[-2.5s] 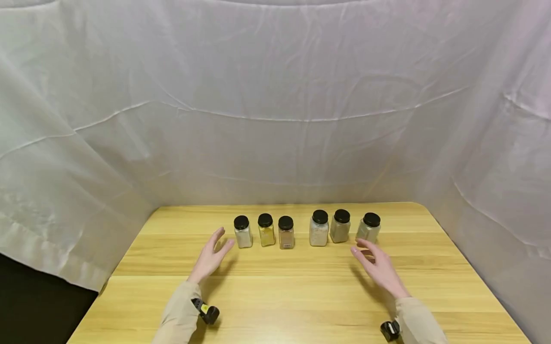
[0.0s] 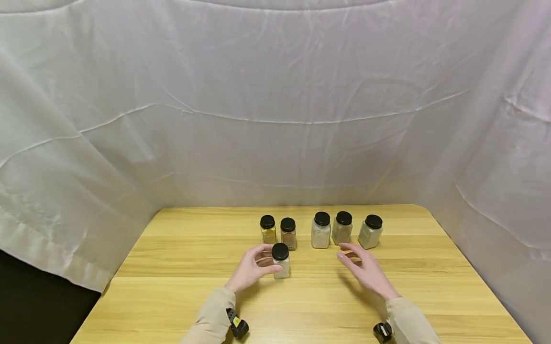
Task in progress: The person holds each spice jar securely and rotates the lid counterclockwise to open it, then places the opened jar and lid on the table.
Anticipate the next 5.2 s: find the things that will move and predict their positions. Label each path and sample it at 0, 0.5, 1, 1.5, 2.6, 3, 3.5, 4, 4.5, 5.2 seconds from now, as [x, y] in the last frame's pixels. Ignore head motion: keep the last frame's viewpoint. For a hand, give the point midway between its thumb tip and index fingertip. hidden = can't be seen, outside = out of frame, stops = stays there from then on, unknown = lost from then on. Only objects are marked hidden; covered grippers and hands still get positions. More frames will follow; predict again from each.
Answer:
glass jar of white spice: [282, 265] [289, 267] [293, 269] stops
black jar lid: [280, 251] [288, 254] stops
left hand: [282, 259] [289, 262] [293, 263] stops
right hand: [341, 249] [321, 250] [295, 254] [290, 256] stops

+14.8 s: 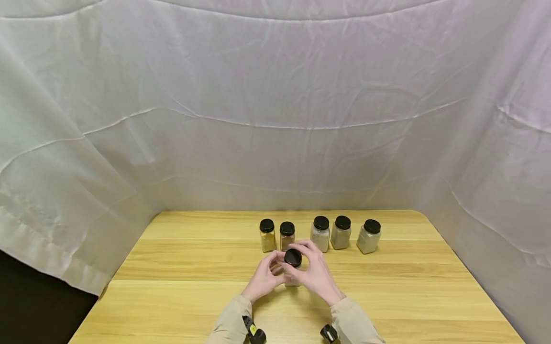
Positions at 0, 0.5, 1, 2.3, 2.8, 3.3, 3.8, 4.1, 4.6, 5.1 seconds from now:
glass jar of white spice: [293, 273] [293, 273] [292, 273] [284, 270] [265, 265] [248, 256] [240, 245] [238, 241] [238, 234] [238, 234]
black jar lid: [293, 257] [294, 258] [293, 257] [293, 258] [284, 263] [270, 272] [259, 273] [253, 273] [244, 267] [237, 262]
left hand: [293, 267] [294, 267] [294, 267] [286, 266] [267, 262] [250, 252] [240, 240] [238, 235] [233, 233] [221, 236]
right hand: [288, 256] [290, 256] [287, 257] [289, 258] [281, 263] [269, 271] [259, 273] [252, 273] [244, 267] [237, 262]

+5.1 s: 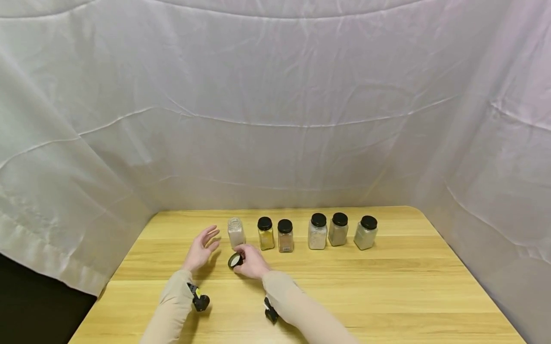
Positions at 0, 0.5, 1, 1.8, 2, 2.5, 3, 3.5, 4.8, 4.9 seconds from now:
glass jar of yellow spice: [266, 236] [266, 236] [266, 236] [266, 236] [266, 236] [266, 236] [266, 241] [268, 254] [294, 280] [295, 281]
black jar lid: [264, 223] [264, 223] [264, 223] [264, 223] [264, 223] [264, 223] [264, 227] [266, 241] [294, 264] [295, 265]
left hand: [219, 235] [217, 236] [208, 242] [247, 241] [256, 236] [265, 228] [267, 232] [270, 248] [299, 272] [300, 272]
right hand: [235, 260] [233, 257] [240, 260] [281, 271] [290, 272] [299, 273] [298, 273] [296, 271] [291, 264] [290, 264]

